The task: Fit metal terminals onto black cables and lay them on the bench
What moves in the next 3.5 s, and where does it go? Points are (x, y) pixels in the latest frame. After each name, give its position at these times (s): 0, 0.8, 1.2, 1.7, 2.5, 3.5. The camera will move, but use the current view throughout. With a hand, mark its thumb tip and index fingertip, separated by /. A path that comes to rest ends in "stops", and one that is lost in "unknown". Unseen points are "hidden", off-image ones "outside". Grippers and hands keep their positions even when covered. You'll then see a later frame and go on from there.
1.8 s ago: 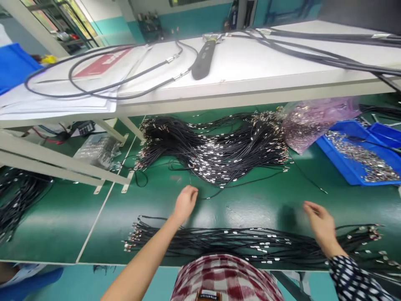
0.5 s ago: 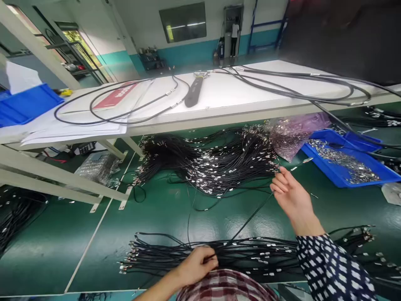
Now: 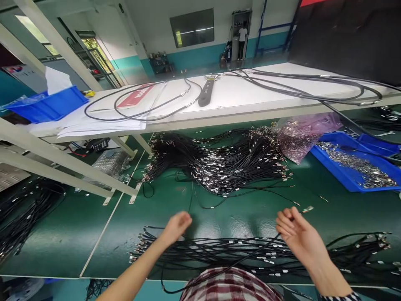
black cable with metal terminals: (204, 278) (218, 241) (240, 250) (242, 236) (228, 241) (232, 245)
left hand: (193, 222)/(192, 224) (213, 246)/(217, 262) (221, 261)/(230, 237) (220, 263)/(242, 246) (235, 224)/(231, 232) (224, 236)/(232, 229)
right hand: (292, 206)/(292, 217) (242, 211)/(242, 226) (239, 229)/(242, 252) (237, 228)/(241, 256) (235, 248)/(230, 256) (239, 234)/(237, 239)

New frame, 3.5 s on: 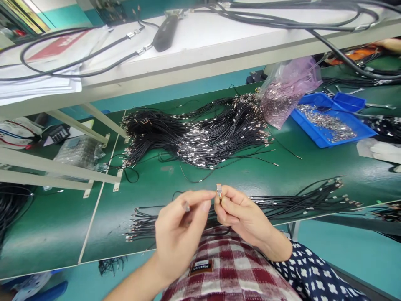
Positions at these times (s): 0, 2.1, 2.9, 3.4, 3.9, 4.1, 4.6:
black cable with metal terminals: (213, 211) (225, 202) hidden hidden hidden hidden hidden
black cable with metal terminals: hidden (213, 167) (215, 186) (225, 193) (258, 195) (253, 218) (251, 203)
left hand: (205, 205)/(211, 196) (148, 191)/(149, 201) (213, 179)/(215, 185) (216, 183)/(222, 190) (214, 187)/(217, 195) (217, 212)/(220, 221) (222, 206)/(227, 217)
right hand: (221, 200)/(219, 205) (280, 161)/(272, 165) (234, 175)/(231, 177) (226, 193)/(218, 195) (253, 193)/(243, 193) (249, 169)/(237, 169) (225, 198)/(219, 198)

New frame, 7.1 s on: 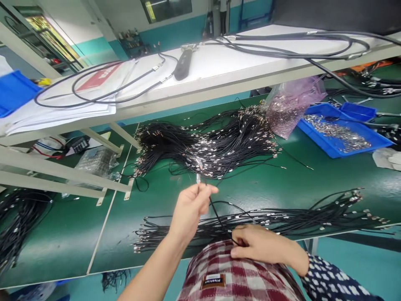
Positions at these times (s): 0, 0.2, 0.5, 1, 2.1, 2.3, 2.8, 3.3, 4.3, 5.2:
black cable with metal terminals: (222, 230) (244, 252) (249, 256) (249, 251) (221, 211) (216, 203) (214, 194) (215, 190) (217, 202) (218, 201)
left hand: (212, 187)/(212, 195) (233, 213)/(218, 224) (242, 226)/(224, 236) (239, 227)/(227, 236) (228, 223)/(234, 218) (227, 222)/(234, 220) (228, 227)/(237, 221) (228, 229)/(235, 226) (229, 228)/(229, 240) (230, 229)/(231, 242)
right hand: (233, 249)/(237, 248) (235, 204)/(235, 206) (226, 189)/(234, 203) (233, 200)/(241, 216) (242, 206)/(246, 226) (241, 211)/(245, 231) (238, 225)/(241, 238) (238, 221)/(241, 237) (230, 223)/(240, 240) (233, 226)/(243, 239)

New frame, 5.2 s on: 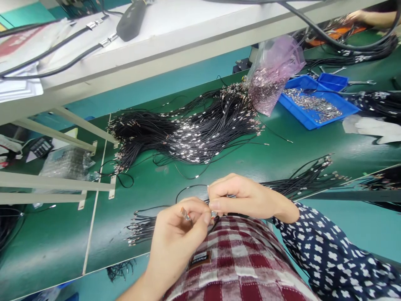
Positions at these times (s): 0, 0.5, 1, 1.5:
left hand: (210, 212)/(212, 224) (211, 222)/(214, 216) (204, 226)/(213, 223) (211, 214)/(211, 212)
right hand: (211, 209)/(223, 219) (211, 202)/(224, 216) (209, 204)/(221, 218) (211, 200)/(223, 217)

